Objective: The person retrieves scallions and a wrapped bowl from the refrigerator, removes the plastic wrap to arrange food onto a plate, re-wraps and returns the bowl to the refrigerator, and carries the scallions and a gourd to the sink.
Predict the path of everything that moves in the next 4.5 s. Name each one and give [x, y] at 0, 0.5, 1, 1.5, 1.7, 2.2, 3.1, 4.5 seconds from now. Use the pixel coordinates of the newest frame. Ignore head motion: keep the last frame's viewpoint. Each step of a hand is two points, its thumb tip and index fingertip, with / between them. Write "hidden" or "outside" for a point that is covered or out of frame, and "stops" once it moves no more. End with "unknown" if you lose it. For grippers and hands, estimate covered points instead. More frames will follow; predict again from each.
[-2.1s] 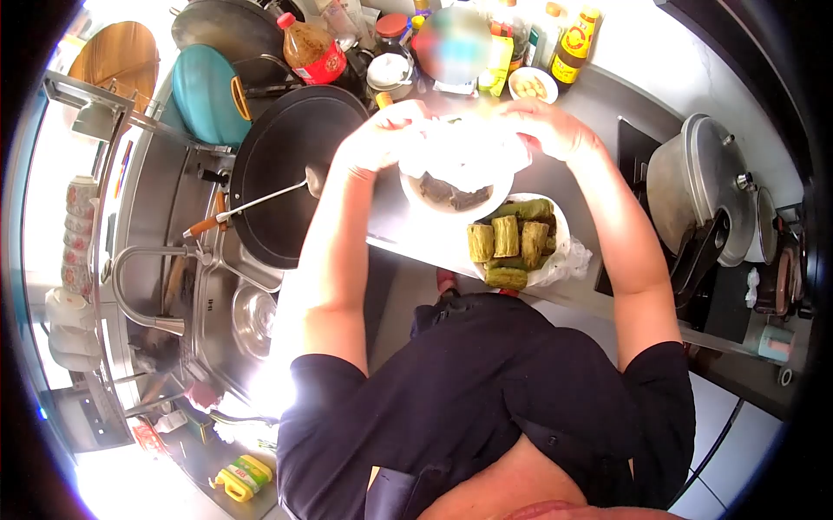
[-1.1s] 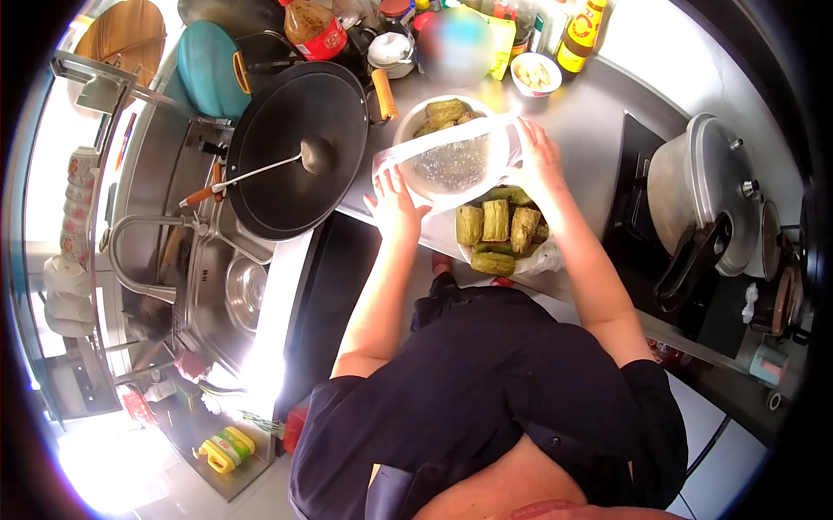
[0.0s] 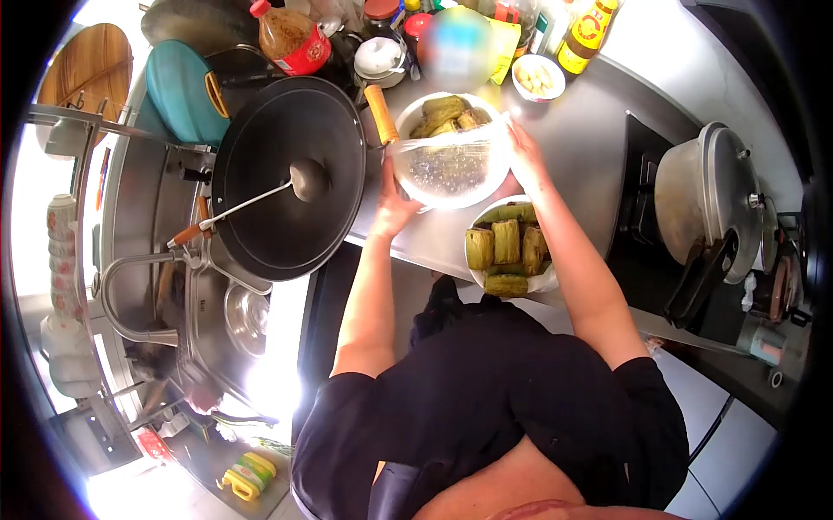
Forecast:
large white bowl of leaf-wrapped food: [450, 149] [450, 142] [475, 146] [475, 150] [477, 153] [484, 142] [628, 448] [703, 456]
clear plastic wrap cover: [449, 165] [450, 153] [474, 153] [473, 146] [477, 151] [483, 142] [627, 442] [703, 452]
right upper refrigerator door: hidden hidden hidden hidden hidden hidden outside [688, 516]
left hand: [424, 190]/[391, 150] [385, 134]/[389, 127] [435, 137]/[425, 132] [422, 100]/[416, 105] [420, 114]/[418, 118] [429, 135]/[451, 121] [641, 432]/[639, 421] [707, 456]/[707, 444]
right hand: [508, 128]/[505, 117] [497, 110]/[492, 100] [492, 103]/[493, 106] [490, 86]/[494, 88] [496, 92]/[497, 93] [527, 121]/[515, 120] [614, 499]/[618, 487] [676, 476]/[678, 475]

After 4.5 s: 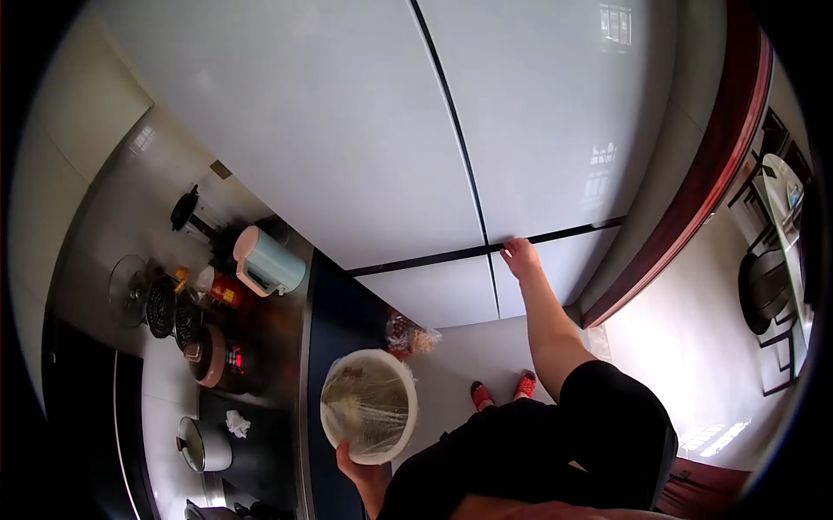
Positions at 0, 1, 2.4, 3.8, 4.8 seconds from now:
large white bowl of leaf-wrapped food: [368, 406] [528, 179] [562, 326] [506, 209] outside
clear plastic wrap cover: [368, 406] [534, 173] [564, 322] [507, 204] outside
right upper refrigerator door: [547, 110] [729, 175] [714, 157] [714, 157] [725, 125]
left upper refrigerator door: [312, 117] [312, 117] [324, 138] [185, 181] [185, 181]
left hand: [341, 442]/[351, 416] [460, 192]/[490, 178] [460, 245]/[465, 244] [454, 232]/[466, 219] outside
right hand: [514, 238]/[510, 236] [676, 336]/[666, 323] [596, 283]/[583, 282] [609, 366]/[610, 372] [683, 303]/[679, 310]

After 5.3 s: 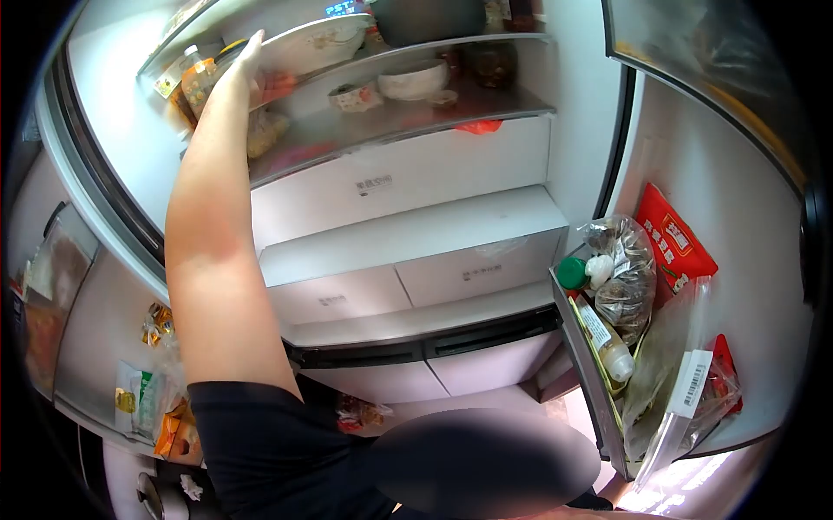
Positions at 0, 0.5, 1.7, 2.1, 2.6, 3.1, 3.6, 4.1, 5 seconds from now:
right upper refrigerator door: [716, 253] [724, 250] [697, 261] [683, 260] [502, 225] [474, 192] [459, 271] [459, 271] hidden
left upper refrigerator door: [85, 318] [85, 318] [105, 308] [113, 309] [246, 272] [310, 235] [317, 242] [317, 242] hidden
left hand: [273, 32]/[289, 59] [277, 29]/[289, 55] [162, 467]/[166, 447] [203, 489]/[203, 478] [382, 420]/[356, 424] [405, 335]/[381, 334] [397, 467]/[381, 458] outside unknown
right hand: [635, 385]/[632, 390] [632, 380]/[630, 385] [601, 413]/[598, 413] [526, 453]/[524, 450] [464, 411]/[464, 396] [451, 369]/[445, 349] [429, 413]/[414, 398] outside unknown

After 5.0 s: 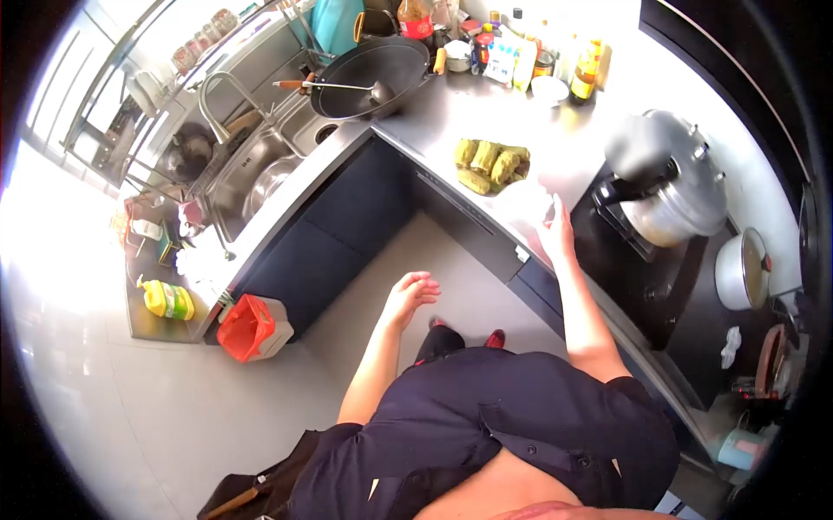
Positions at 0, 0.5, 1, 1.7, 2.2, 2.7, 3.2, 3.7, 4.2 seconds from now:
white plate of leaf-wrapped rolls: [492, 166] [491, 160] [489, 117] [480, 95] stops
crumpled white plastic bag: [526, 204] [526, 217] [519, 181] [452, 162] [307, 221] [250, 283] [237, 328] hidden hidden
left hand: [423, 279]/[429, 274] [459, 167]/[468, 164] [461, 129]/[466, 125] [439, 148]/[450, 154] [296, 217]/[292, 210] [247, 285]/[248, 283] [231, 332]/[234, 334] [194, 277]/[194, 289] [192, 272]/[185, 279]
right hand: [539, 221]/[552, 199] [539, 236]/[540, 236] [531, 197]/[532, 195] [473, 169]/[474, 160] [314, 202]/[310, 205] [247, 279]/[248, 279] [240, 245]/[240, 249] [266, 205]/[267, 208] [247, 218]/[248, 220]

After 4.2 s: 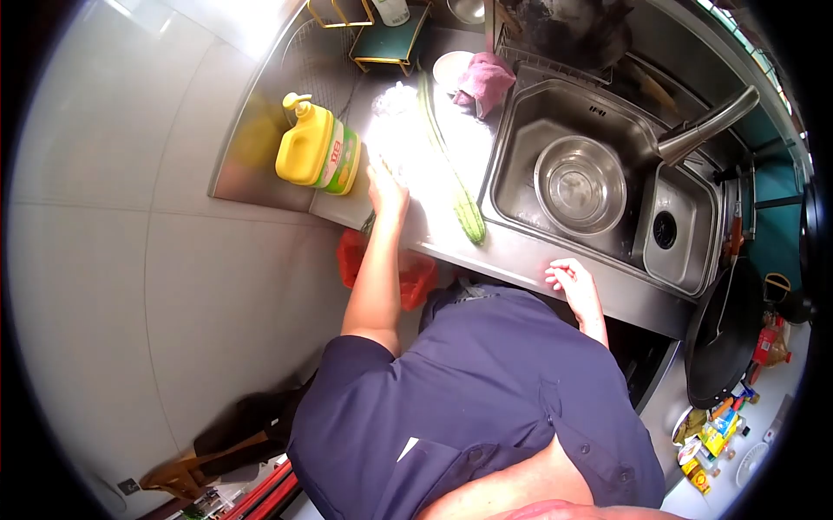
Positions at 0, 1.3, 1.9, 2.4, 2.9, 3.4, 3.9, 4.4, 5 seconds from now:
bunch of scallions: [388, 182] [499, 230] [480, 234] [427, 225] [392, 248] [428, 214] [446, 222] [516, 222] [552, 235]
left hand: [401, 167]/[379, 156] [536, 199]/[535, 202] [519, 210]/[517, 211] [442, 209]/[440, 209] [394, 213]/[393, 217] [457, 192]/[454, 186] [482, 193]/[480, 190] [556, 214]/[549, 216] [587, 238]/[582, 239]
right hand: [556, 270]/[552, 266] [572, 197]/[577, 201] [539, 213]/[543, 210] [490, 208]/[491, 197] [459, 190]/[459, 180] [569, 229]/[569, 229] [704, 185]/[702, 184] [761, 261]/[762, 260] unknown

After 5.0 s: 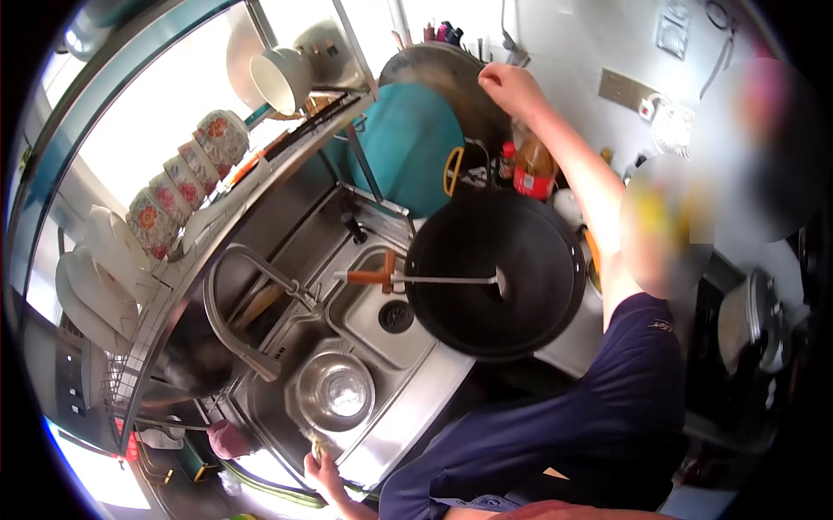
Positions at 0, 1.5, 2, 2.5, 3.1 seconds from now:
bunch of scallions: [325, 465] [404, 507] [393, 490] outside outside
dark kitchen cleaver: hidden hidden [513, 119] outside outside
left hand: [325, 452]/[324, 456] [372, 486]/[370, 488] [360, 474]/[358, 473] outside outside
right hand: [482, 81]/[483, 79] outside outside outside outside

